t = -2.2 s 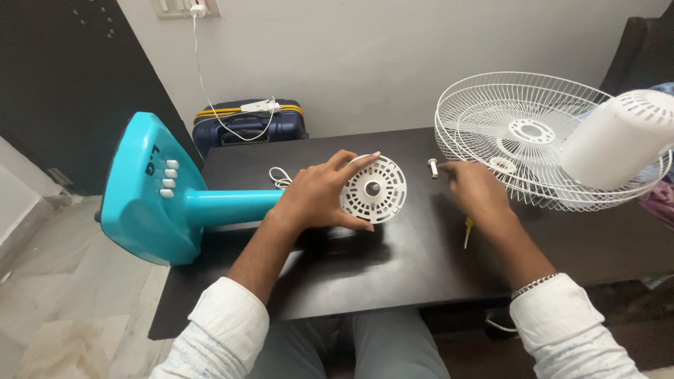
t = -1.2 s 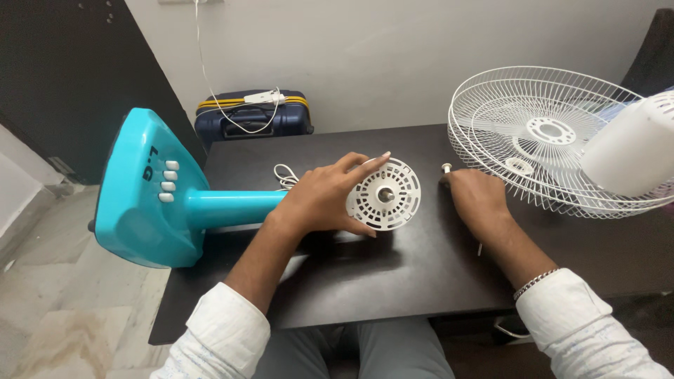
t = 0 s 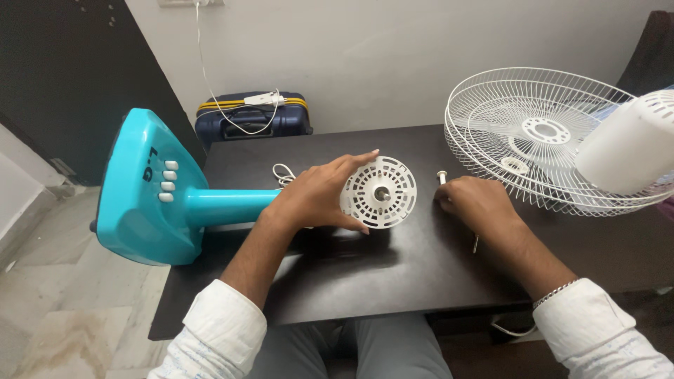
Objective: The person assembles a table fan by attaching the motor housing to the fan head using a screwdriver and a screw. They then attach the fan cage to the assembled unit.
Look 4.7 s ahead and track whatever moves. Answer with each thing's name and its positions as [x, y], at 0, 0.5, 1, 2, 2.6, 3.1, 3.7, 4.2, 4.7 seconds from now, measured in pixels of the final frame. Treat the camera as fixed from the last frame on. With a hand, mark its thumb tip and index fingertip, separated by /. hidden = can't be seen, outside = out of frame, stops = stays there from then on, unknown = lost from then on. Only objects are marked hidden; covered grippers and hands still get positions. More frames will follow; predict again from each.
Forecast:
small metal screw: hidden hidden [436, 205] [399, 199] [399, 197] [398, 197] stops
right hand: [446, 205]/[442, 201] [443, 213]/[441, 203] [439, 214]/[443, 202] [400, 202]/[401, 193] [402, 203]/[406, 195] [401, 202]/[406, 197] [397, 205]/[405, 199] [397, 200]/[405, 196] [398, 198]/[398, 189]

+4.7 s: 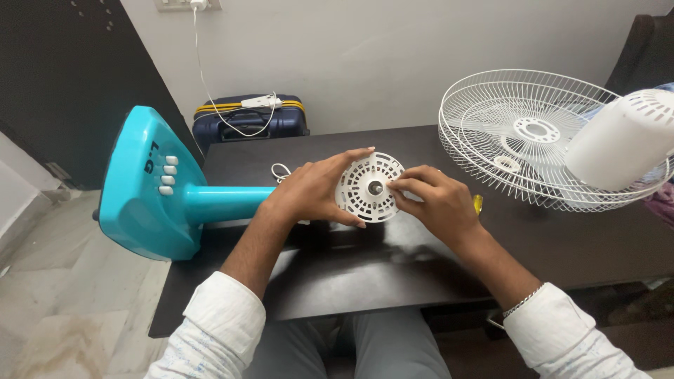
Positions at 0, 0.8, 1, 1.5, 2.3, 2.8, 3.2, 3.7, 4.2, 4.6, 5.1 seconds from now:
right hand: [393, 193]/[393, 184] [392, 193]/[398, 185] [394, 196]/[398, 187] [391, 198]/[401, 190] [392, 199]/[399, 191] [390, 199]/[400, 191] [393, 199]/[398, 192] [390, 198]/[400, 191] [391, 199]/[402, 189] [457, 193]/[470, 171] [465, 219]/[472, 192]

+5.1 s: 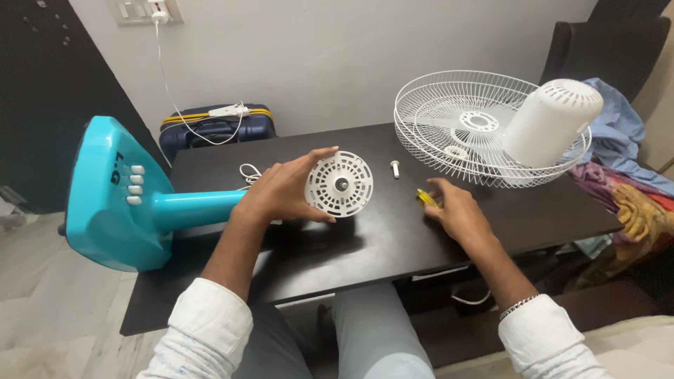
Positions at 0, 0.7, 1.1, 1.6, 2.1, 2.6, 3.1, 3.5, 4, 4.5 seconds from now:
yellow-handled screwdriver: [428, 200] [392, 187] [383, 190] [397, 173] [378, 184] [379, 181] [376, 179] stops
left hand: [329, 225]/[335, 147] [327, 229]/[335, 149] [327, 229]/[334, 150] [329, 229]/[334, 148] [240, 245]/[247, 184] [244, 224]/[248, 193] [242, 223]/[246, 198] [247, 221]/[254, 191] [251, 237]/[259, 175] [341, 220]/[335, 147]
right hand: [424, 207]/[428, 182] [390, 189]/[404, 180] [376, 190]/[384, 172] [370, 187]/[394, 171] [356, 175]/[370, 172] [362, 172]/[373, 170] [358, 169]/[370, 167] stops

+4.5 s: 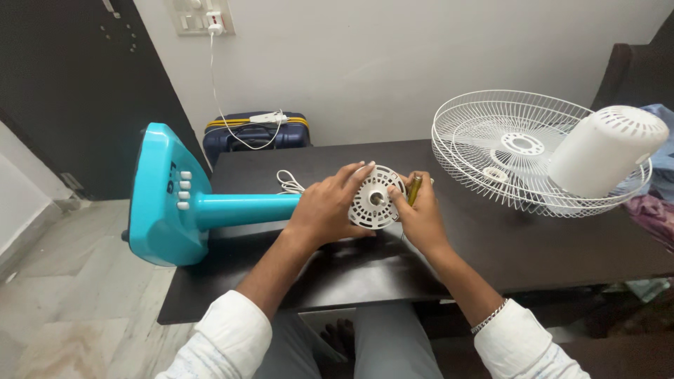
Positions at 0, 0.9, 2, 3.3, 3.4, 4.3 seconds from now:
yellow-handled screwdriver: [412, 196] [435, 199] [394, 205] stops
left hand: [371, 237]/[371, 163] [368, 232]/[359, 154] stops
right hand: [391, 187]/[404, 182] [478, 187]/[446, 201] [390, 216]/[386, 205] [392, 213]/[386, 190] [389, 215]/[386, 201] [390, 218]/[384, 210]

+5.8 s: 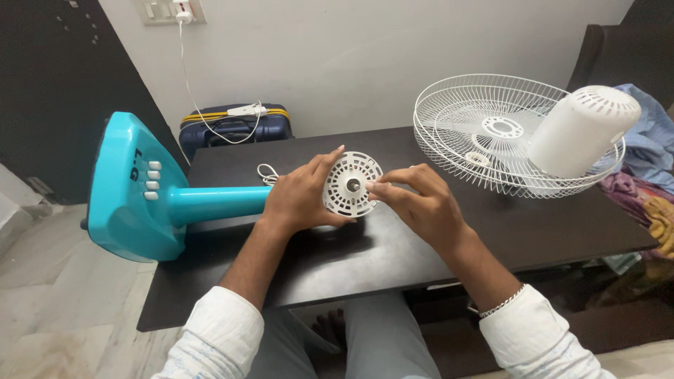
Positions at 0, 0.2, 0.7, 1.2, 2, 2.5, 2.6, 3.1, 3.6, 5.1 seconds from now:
yellow-handled screwdriver: [378, 193] [379, 195] [379, 191] [379, 189] [376, 189] [387, 186] [383, 195] [371, 204] [377, 213] [358, 203]
right hand: [371, 200]/[370, 186] [380, 196]/[372, 183] [372, 195]/[377, 184] [370, 190]/[371, 174] [368, 190]/[375, 185] [385, 192]/[396, 168] [380, 206]/[391, 181] [373, 218]/[376, 188] [371, 219]/[388, 209] [355, 211]/[344, 195]

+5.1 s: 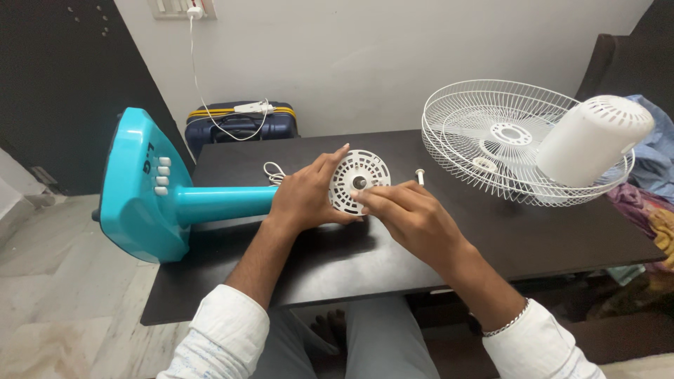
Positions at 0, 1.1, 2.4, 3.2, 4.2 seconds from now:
right hand: [365, 212]/[356, 195] [368, 214]/[364, 200] [370, 207]/[365, 190] [380, 206]/[369, 185] [366, 214]/[361, 197]

